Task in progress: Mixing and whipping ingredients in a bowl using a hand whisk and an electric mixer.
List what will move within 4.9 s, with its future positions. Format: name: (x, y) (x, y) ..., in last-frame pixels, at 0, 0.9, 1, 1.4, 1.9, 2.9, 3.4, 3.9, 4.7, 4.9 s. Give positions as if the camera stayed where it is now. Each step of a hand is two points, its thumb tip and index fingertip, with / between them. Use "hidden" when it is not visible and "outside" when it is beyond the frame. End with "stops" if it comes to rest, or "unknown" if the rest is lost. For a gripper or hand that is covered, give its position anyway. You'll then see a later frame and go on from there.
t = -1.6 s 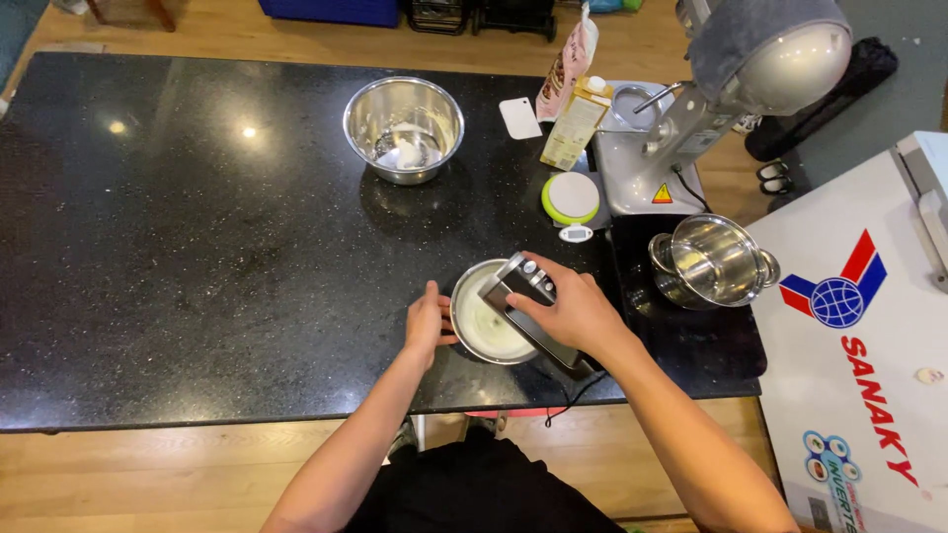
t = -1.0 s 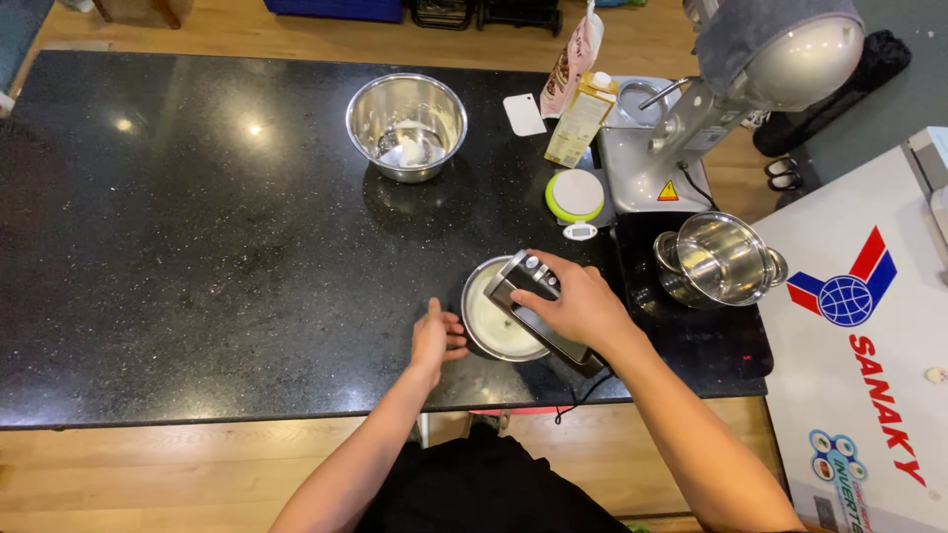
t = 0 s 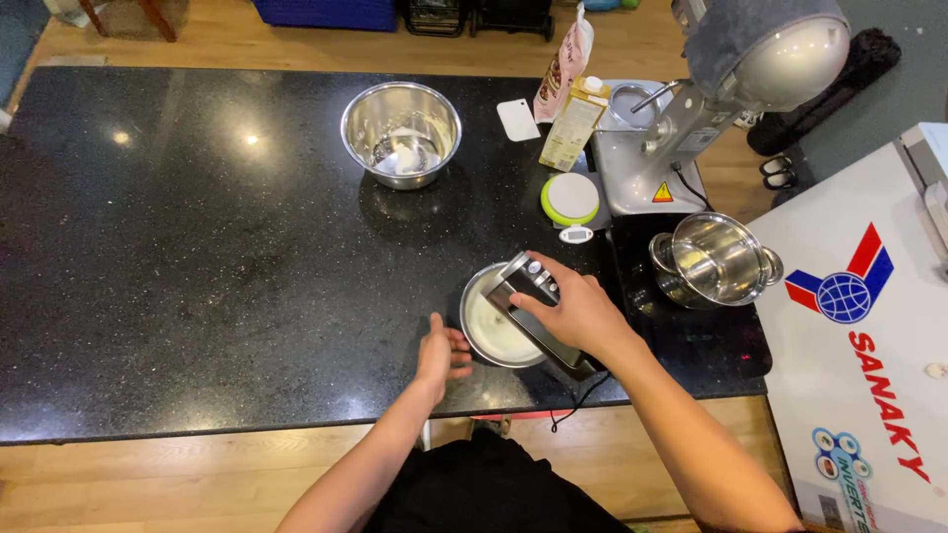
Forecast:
black and silver electric hand mixer: (538, 311) (528, 311) (525, 306) (527, 310) (525, 312) (517, 306) stops
small steel bowl of cream: (507, 314) (496, 311) (493, 307) (493, 310) (490, 314) (491, 309) (486, 308) (490, 310) (480, 306) (482, 308)
left hand: (436, 315)/(464, 337) (426, 326)/(459, 350) (420, 312)/(448, 332) (417, 294)/(440, 311) (425, 294)/(445, 320) (427, 286)/(442, 303) (433, 315)/(461, 340) (421, 282)/(442, 301) (415, 318)/(448, 332) (414, 294)/(436, 311)
right hand: (518, 303)/(529, 257) (506, 302)/(515, 256) (505, 302)/(515, 254) (504, 301)/(514, 254) (502, 301)/(512, 256) (496, 300)/(508, 254) stops

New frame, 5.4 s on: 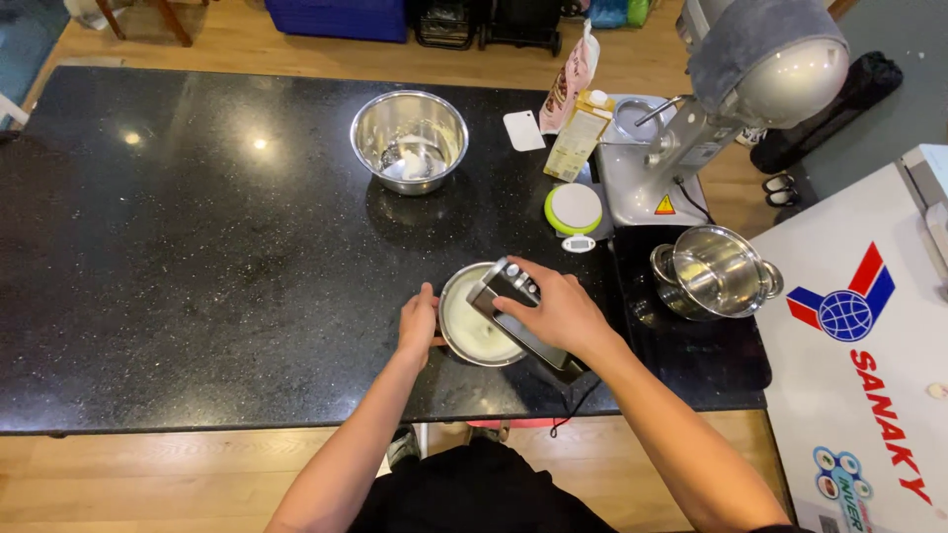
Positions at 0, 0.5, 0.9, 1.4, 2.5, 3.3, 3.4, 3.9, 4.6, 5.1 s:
black and silver electric hand mixer: (523, 314) (519, 310) (517, 315) (506, 304) (503, 299) (505, 295) (514, 307) (509, 301) (514, 301) (519, 303)
small steel bowl of cream: (486, 314) (484, 313) (488, 319) (488, 320) (481, 299) (476, 297) (479, 300) (478, 301) (488, 309) (486, 305)
left hand: (428, 284)/(441, 304) (416, 299)/(436, 321) (432, 282)/(442, 300) (435, 282)/(443, 303) (431, 288)/(441, 307) (431, 300)/(445, 319) (424, 303)/(441, 323) (423, 276)/(434, 296) (438, 275)/(446, 294) (434, 276)/(445, 295)
right hand: (498, 305)/(509, 261) (495, 300)/(504, 257) (495, 307)/(503, 263) (492, 291)/(509, 255) (504, 294)/(520, 265) (506, 295)/(517, 272) (508, 302)/(517, 278) (509, 301)/(518, 277) stops

